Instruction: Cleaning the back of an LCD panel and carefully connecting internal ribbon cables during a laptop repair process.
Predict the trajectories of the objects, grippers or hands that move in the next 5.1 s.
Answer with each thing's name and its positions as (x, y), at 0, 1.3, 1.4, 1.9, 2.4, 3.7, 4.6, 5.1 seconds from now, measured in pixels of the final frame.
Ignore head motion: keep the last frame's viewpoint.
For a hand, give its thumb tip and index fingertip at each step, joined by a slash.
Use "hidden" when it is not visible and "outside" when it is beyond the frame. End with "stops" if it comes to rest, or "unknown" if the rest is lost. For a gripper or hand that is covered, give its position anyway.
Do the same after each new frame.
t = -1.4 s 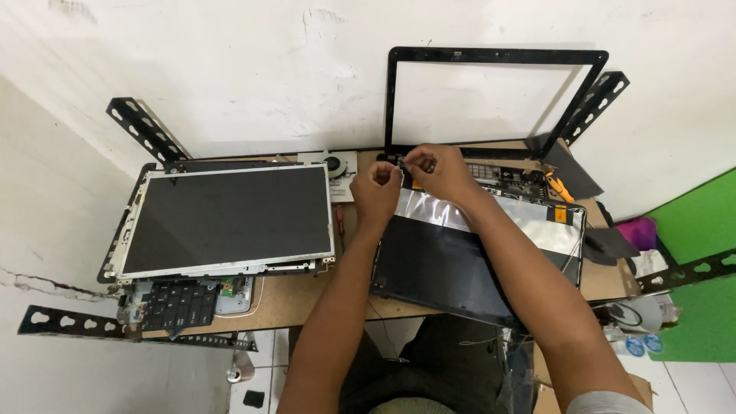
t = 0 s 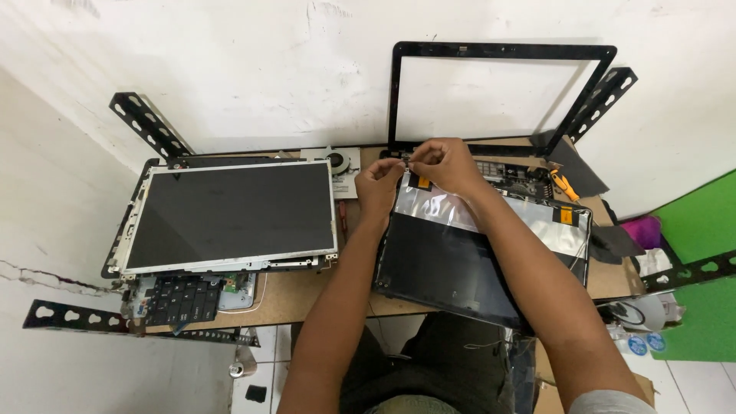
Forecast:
left hand: (405, 167)/(403, 161) (409, 164)/(406, 161) (409, 164)/(406, 160) (409, 166)/(410, 161) (410, 160)/(419, 161) stops
right hand: (411, 169)/(409, 161) (414, 168)/(411, 157) (413, 168)/(410, 157) (421, 165)/(417, 155) (430, 161)/(422, 151) (432, 164)/(423, 154) (426, 166)/(419, 153) (421, 165)/(418, 155)

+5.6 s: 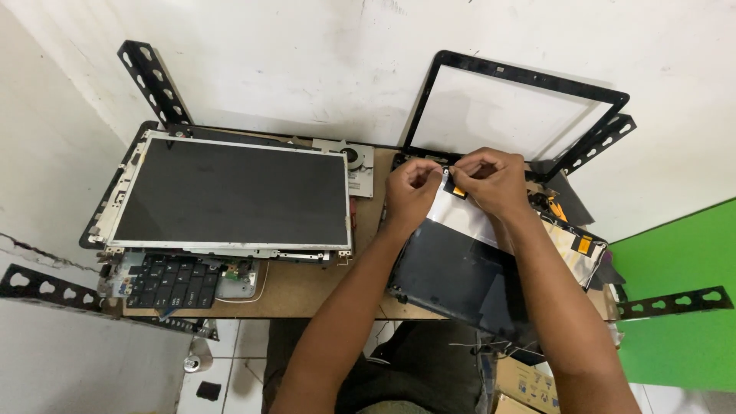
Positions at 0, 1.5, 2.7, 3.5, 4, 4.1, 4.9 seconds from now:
left hand: (437, 171)/(443, 165) (431, 172)/(437, 163) (433, 177)/(437, 177) (438, 178)/(437, 182) (434, 180)/(433, 173) (434, 179)/(433, 172) (442, 185)/(445, 163)
right hand: (453, 172)/(455, 164) (446, 168)/(447, 158) (444, 165)/(446, 156) (449, 166)/(443, 151) (450, 166)/(444, 152) (449, 166)/(443, 153) (459, 165)/(452, 151)

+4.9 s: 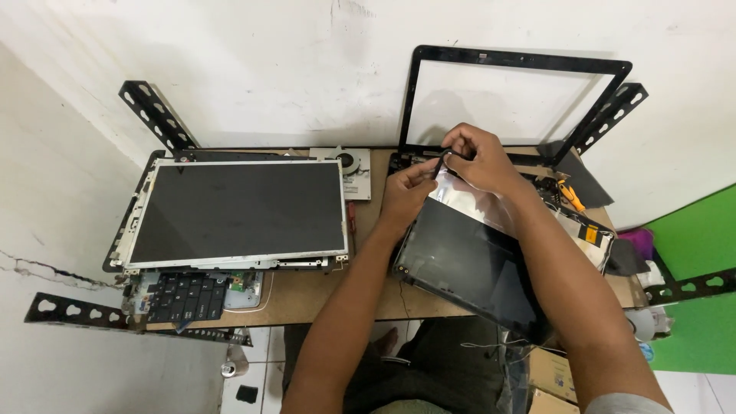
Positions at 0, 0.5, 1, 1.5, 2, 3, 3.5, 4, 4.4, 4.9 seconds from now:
black laptop lid cover with silver foil: (500, 246) (505, 245) (503, 245) (504, 246) (504, 245) (502, 245) (501, 246) (500, 248) (496, 253) (486, 251)
left hand: (438, 182)/(439, 159) (433, 182)/(435, 179) (425, 177)/(427, 183) (425, 178)/(427, 184) (428, 181)/(429, 187) (423, 186)/(427, 180) (418, 186)/(420, 192) (420, 188)/(423, 184) (417, 186)/(420, 182) (393, 230)/(400, 206)
right hand: (452, 160)/(443, 146) (452, 162)/(446, 148) (447, 160)/(441, 148) (446, 164)/(442, 149) (449, 157)/(448, 145) (440, 164)/(440, 146) (441, 160)/(441, 145) (435, 169)/(437, 150) (435, 169)/(430, 155) (420, 178)/(414, 165)

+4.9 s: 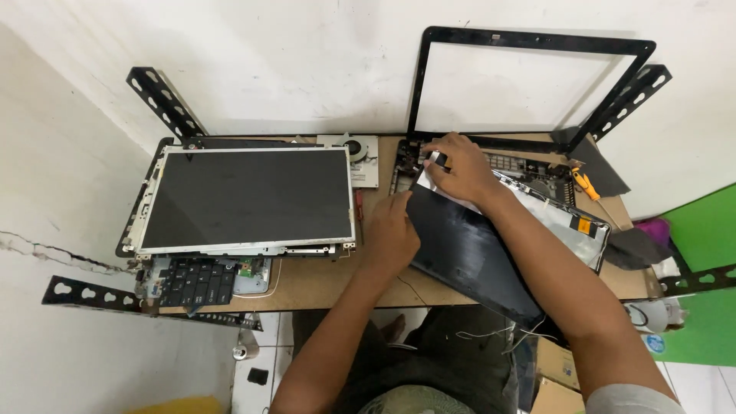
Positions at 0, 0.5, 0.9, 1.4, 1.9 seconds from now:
right hand: (429, 165)/(423, 151) (422, 177)/(421, 161) (421, 177)/(421, 160) (415, 182)/(420, 165) (415, 184)/(421, 166)

